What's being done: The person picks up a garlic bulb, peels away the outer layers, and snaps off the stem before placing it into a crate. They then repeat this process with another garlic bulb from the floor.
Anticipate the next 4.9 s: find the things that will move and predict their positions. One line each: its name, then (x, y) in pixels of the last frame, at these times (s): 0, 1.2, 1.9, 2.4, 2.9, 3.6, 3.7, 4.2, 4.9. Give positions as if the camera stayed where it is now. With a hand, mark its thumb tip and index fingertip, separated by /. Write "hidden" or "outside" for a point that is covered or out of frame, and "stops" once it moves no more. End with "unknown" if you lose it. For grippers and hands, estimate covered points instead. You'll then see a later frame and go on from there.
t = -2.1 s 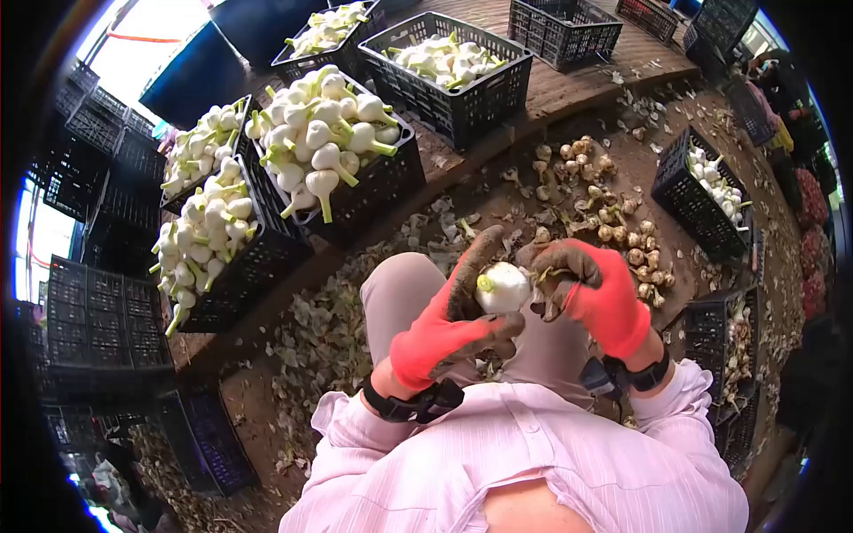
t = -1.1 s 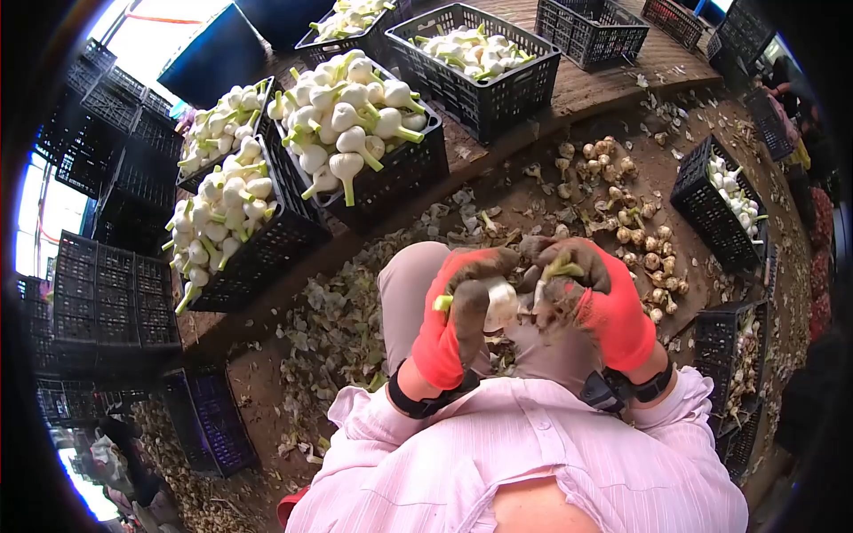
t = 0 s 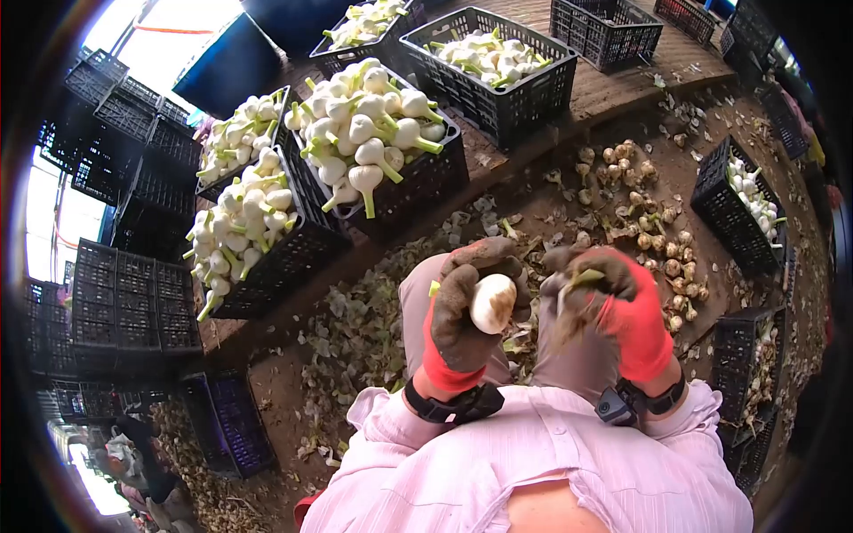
garlic bulb with short green stem: (492, 302) (516, 258) (553, 247) (542, 265) (529, 245) (558, 181) (555, 186) (552, 83) hidden
left hand: (455, 276)/(501, 250) (552, 259)/(534, 216) (535, 221)/(551, 216) (529, 232)/(548, 233) (510, 214)/(539, 195) (522, 159)/(564, 157) (520, 160)/(557, 159) (538, 54)/(551, 74) (490, 216)/(477, 206)
right hand: (577, 292)/(572, 279) (569, 284)/(567, 241) (570, 253)/(566, 271) (569, 257)/(550, 275) (572, 261)/(571, 219) (581, 208)/(593, 199) (604, 165)/(602, 179) (635, 212)/(630, 198) (626, 235)/(628, 225)

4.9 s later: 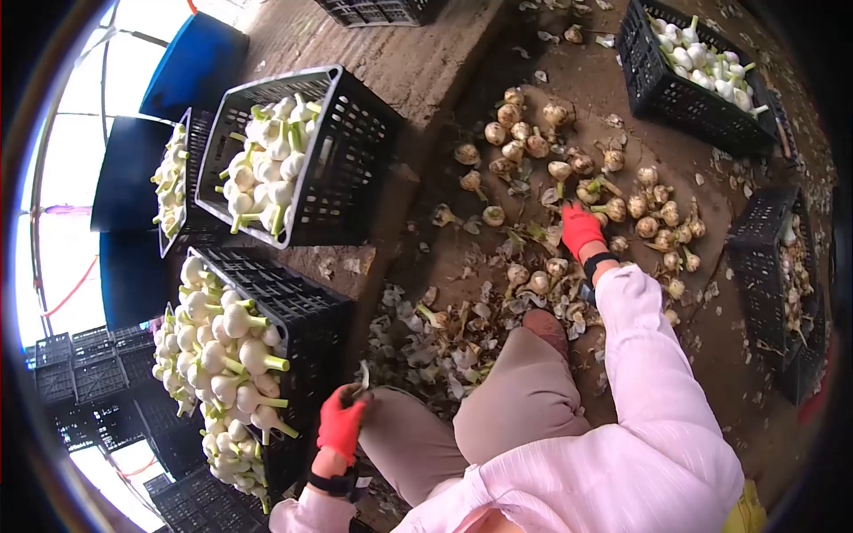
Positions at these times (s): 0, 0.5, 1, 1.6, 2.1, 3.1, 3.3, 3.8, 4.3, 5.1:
garlic bulb with green stem: hidden (421, 486) outside outside outside outside outside outside outside outside
left hand: (373, 400)/(359, 384) (423, 514)/(417, 438) outside outside outside outside outside outside outside outside
right hand: (569, 224)/(566, 206) (460, 521)/(440, 479) outside outside outside outside outside outside outside outside

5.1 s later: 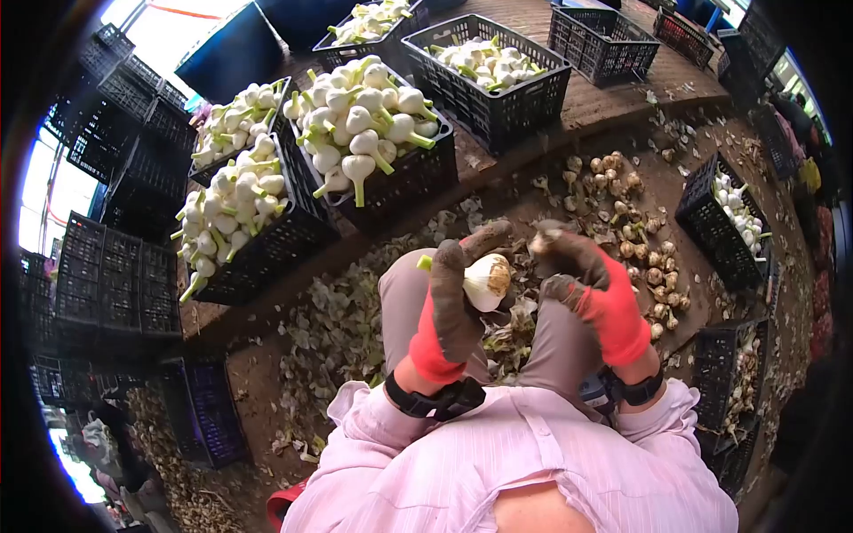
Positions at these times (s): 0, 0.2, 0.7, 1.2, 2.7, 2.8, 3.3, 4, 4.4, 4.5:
garlic bulb with green stem: (485, 281) (512, 282) (535, 265) (514, 173) hidden hidden hidden hidden hidden hidden
garlic bulb with green stem: hidden hidden hidden hidden (627, 239) (611, 259) (548, 293) (514, 275) (485, 301) (480, 311)
left hand: (444, 246)/(502, 234) (485, 255)/(519, 238) (518, 234)/(538, 225) (486, 147)/(526, 161) (630, 281)/(630, 194) (623, 294)/(612, 218) (560, 329)/(548, 238) (513, 298)/(511, 241) (513, 332)/(495, 258) (425, 323)/(504, 267)
right hand: (562, 274)/(552, 239) (529, 292)/(517, 265) (590, 232)/(585, 225) (612, 231)/(608, 210) (659, 231)/(636, 226) (648, 255)/(627, 246) (593, 289)/(576, 272) (571, 282)/(554, 256) (537, 315)/(525, 303) (586, 257)/(564, 261)

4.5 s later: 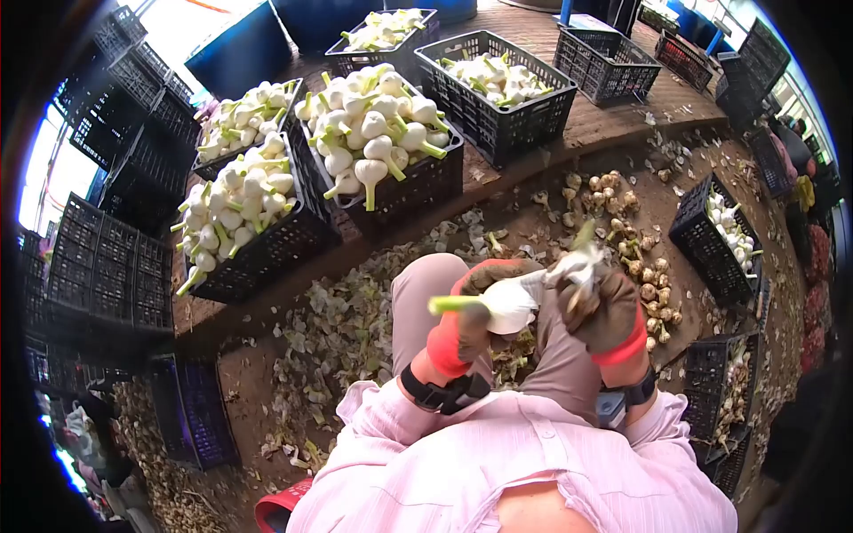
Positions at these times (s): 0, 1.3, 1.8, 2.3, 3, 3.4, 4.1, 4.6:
garlic bulb with green stem: (505, 306) (507, 261) (517, 192) (540, 69) hidden hidden hidden hidden
garlic bulb with thick green stem: (497, 245) (497, 245) (497, 245) (497, 245) (497, 245) (497, 245) (517, 240) (540, 233)
left hand: (459, 314)/(523, 269) (488, 269)/(499, 219) (501, 186)/(502, 165) (530, 57)/(533, 60) (556, 189)/(553, 193) (498, 241)/(488, 239) (515, 236)/(506, 234) (540, 264)/(536, 239)
right hand: (595, 263)/(576, 267) (601, 239)/(602, 236) (656, 254)/(652, 251) (593, 276)/(589, 264) (618, 257)/(617, 245) (594, 301)/(598, 298) (583, 246)/(577, 244) (581, 265)/(577, 264)

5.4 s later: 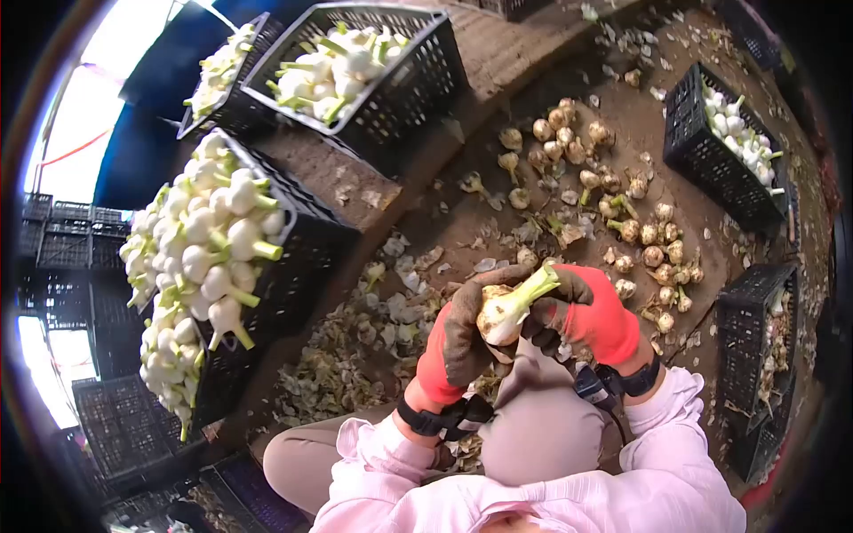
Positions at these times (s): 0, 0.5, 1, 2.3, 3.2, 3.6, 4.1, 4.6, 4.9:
garlic bulb with thick green stem: (503, 316) outside outside outside outside outside outside outside outside
left hand: (476, 289)/(523, 273) outside/(456, 531) outside outside/(348, 504) outside outside/(350, 519) outside outside outside/(382, 524)
right hand: (542, 308)/(523, 295) outside outside outside outside outside (443, 517)/(437, 499) outside outside

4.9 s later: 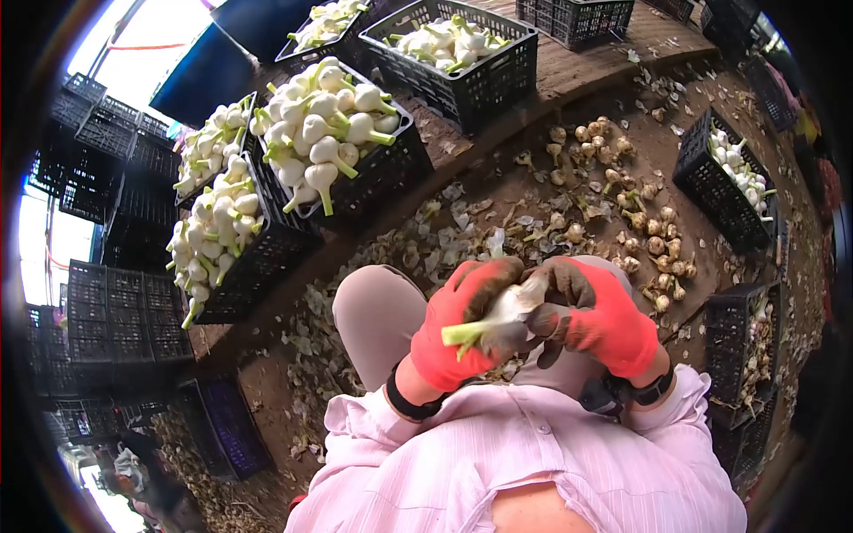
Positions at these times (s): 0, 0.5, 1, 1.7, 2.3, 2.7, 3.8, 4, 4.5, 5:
garlic bulb with thick green stem: (510, 313) (554, 260) (524, 149) (469, 38) hidden hidden hidden hidden hidden hidden
garlic bulb with green stem: hidden hidden hidden (582, 185) (533, 286) (476, 320) (426, 281) (434, 302) (470, 303) (463, 300)
left hand: (517, 328)/(504, 265) (564, 260)/(558, 204) (504, 117)/(529, 121) (592, 207)/(568, 173) (550, 317)/(555, 233) (474, 327)/(486, 286) (370, 244)/(452, 235) (376, 291)/(454, 243) (453, 279)/(461, 256) (437, 283)/(451, 255)
right hand: (535, 314)/(523, 295) (591, 251)/(591, 237) (611, 201)/(602, 186) (581, 187)/(580, 175) (580, 284)/(561, 272) (516, 311)/(517, 274) (538, 270)/(500, 257) (514, 300)/(510, 262) (501, 305)/(495, 287) (546, 259)/(548, 251)

